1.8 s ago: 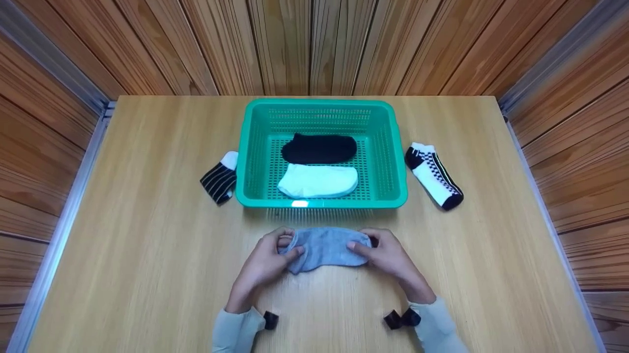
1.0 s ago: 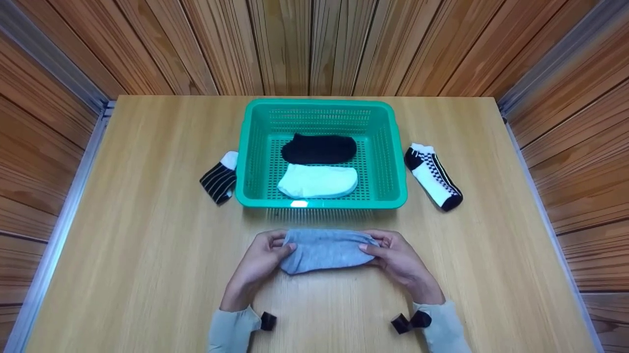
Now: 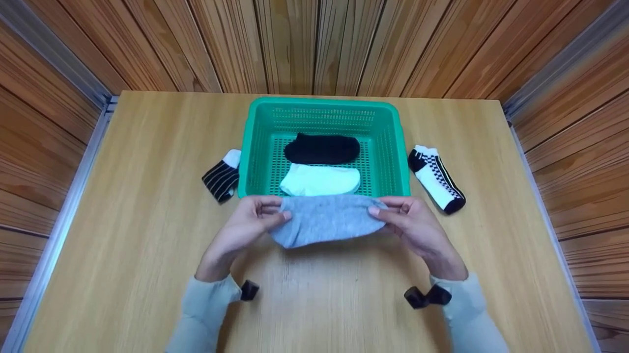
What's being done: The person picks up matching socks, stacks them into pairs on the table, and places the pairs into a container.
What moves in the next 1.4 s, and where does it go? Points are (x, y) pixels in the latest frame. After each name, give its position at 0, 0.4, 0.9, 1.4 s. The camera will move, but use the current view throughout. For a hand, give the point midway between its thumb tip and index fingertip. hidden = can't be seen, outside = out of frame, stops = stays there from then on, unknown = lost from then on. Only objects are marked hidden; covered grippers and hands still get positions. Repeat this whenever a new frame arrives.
gray ankle sock pair: (327, 219) (330, 191) (327, 151) (325, 121)
left hand: (296, 213) (297, 185) (300, 144) (302, 113)
right hand: (373, 208) (374, 179) (371, 137) (363, 113)

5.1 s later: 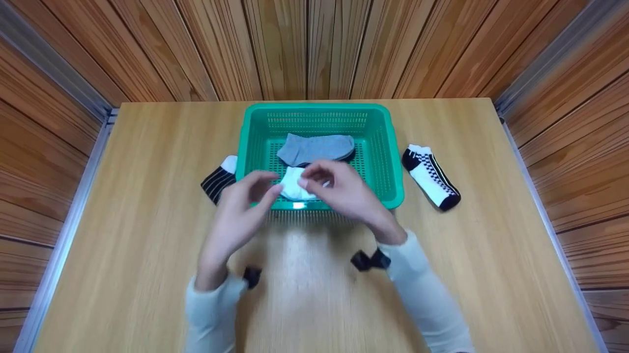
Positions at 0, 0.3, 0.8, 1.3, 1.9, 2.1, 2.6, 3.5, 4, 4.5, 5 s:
black sock with white stripes: (218, 180) (218, 180) (218, 180) (218, 180) (221, 188) (220, 190) (224, 206) (299, 269) (300, 266) (310, 266) (305, 262)
left hand: (282, 182) (230, 199) (201, 180) (221, 169) (219, 183) (221, 186) (217, 197) (294, 264) (299, 244) (313, 240) (304, 235)
right hand: (305, 180) (290, 217) (243, 239) (231, 215) (228, 204) (230, 206) (240, 218) (321, 270) (328, 255) (321, 239) (311, 259)

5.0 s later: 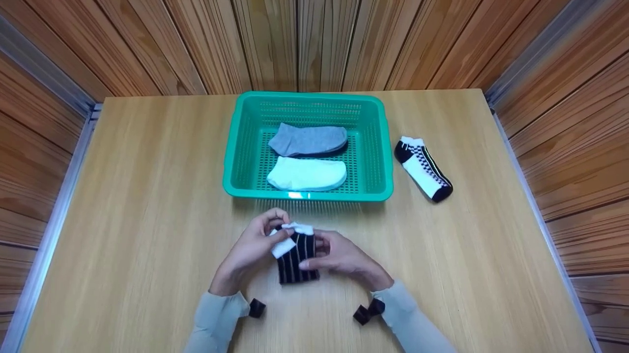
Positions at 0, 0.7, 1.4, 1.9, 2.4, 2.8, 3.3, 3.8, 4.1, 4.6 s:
black sock with white stripes: (296, 255) (305, 240) (309, 245) (310, 246) (312, 246) (311, 245) (310, 244) (319, 239) stops
left hand: (295, 227) (270, 223) (286, 235) (285, 238) (295, 247) (294, 246) (290, 247) (322, 239) (350, 233) (389, 216)
right hand: (303, 252) (341, 242) (348, 236) (354, 238) (358, 236) (351, 234) (347, 247) (367, 235) (396, 217) (445, 175)

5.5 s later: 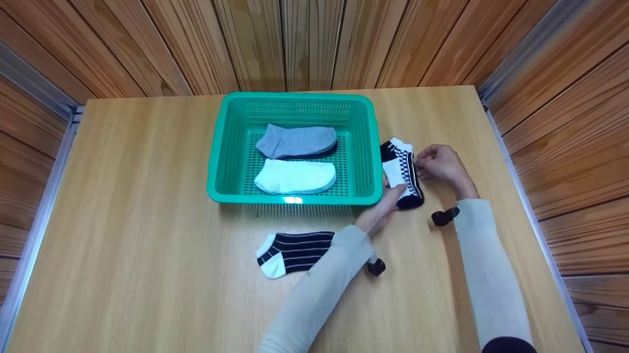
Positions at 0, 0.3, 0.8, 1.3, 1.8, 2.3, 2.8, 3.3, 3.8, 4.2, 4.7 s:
white and black checkered sock: (401, 174) (401, 175) (401, 176) (406, 177) (406, 208) (341, 253) (309, 264) (306, 263) (304, 263) (304, 262) (304, 255)
left hand: (407, 185) (404, 189) (404, 194) (403, 196) (392, 226) (315, 246) (278, 253) (273, 250) (288, 277) (291, 271) (290, 263)
right hand: (420, 159) (408, 145) (402, 152) (414, 150) (421, 176) (378, 240) (347, 257) (350, 258) (337, 277) (337, 268) (338, 251)

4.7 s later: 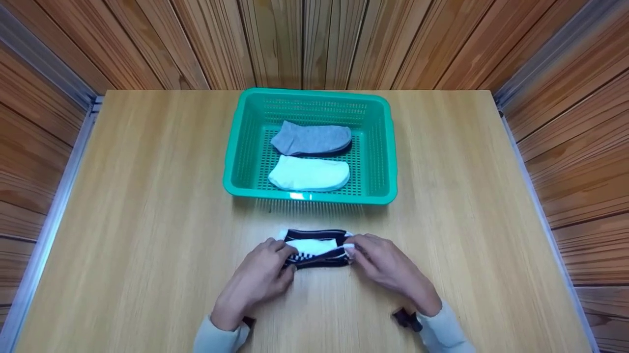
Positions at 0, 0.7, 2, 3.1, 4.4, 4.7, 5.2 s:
white and black checkered sock: (317, 252) (319, 254) (321, 249) (327, 252) (315, 254) (314, 264) (310, 249)
left hand: (302, 260) (300, 248) (290, 246) (324, 251) (318, 243) (312, 240) (292, 232)
right hand: (351, 249) (348, 248) (357, 236) (350, 239) (329, 241) (324, 251) (339, 255)

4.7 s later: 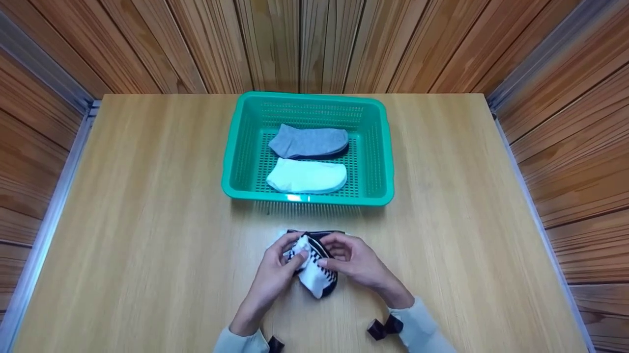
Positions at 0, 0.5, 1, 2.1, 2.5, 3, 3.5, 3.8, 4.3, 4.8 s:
white and black checkered sock: (313, 266) (308, 251) (315, 248) (313, 250) (314, 251) (316, 251) (315, 253) (315, 252) (316, 255) (317, 239)
left hand: (311, 242) (291, 233) (295, 241) (281, 243) (282, 242) (288, 242) (295, 254) (297, 245) (295, 246) (293, 225)
right hand: (322, 252) (338, 256) (348, 235) (351, 242) (354, 236) (347, 244) (344, 247) (339, 249) (347, 246) (349, 228)

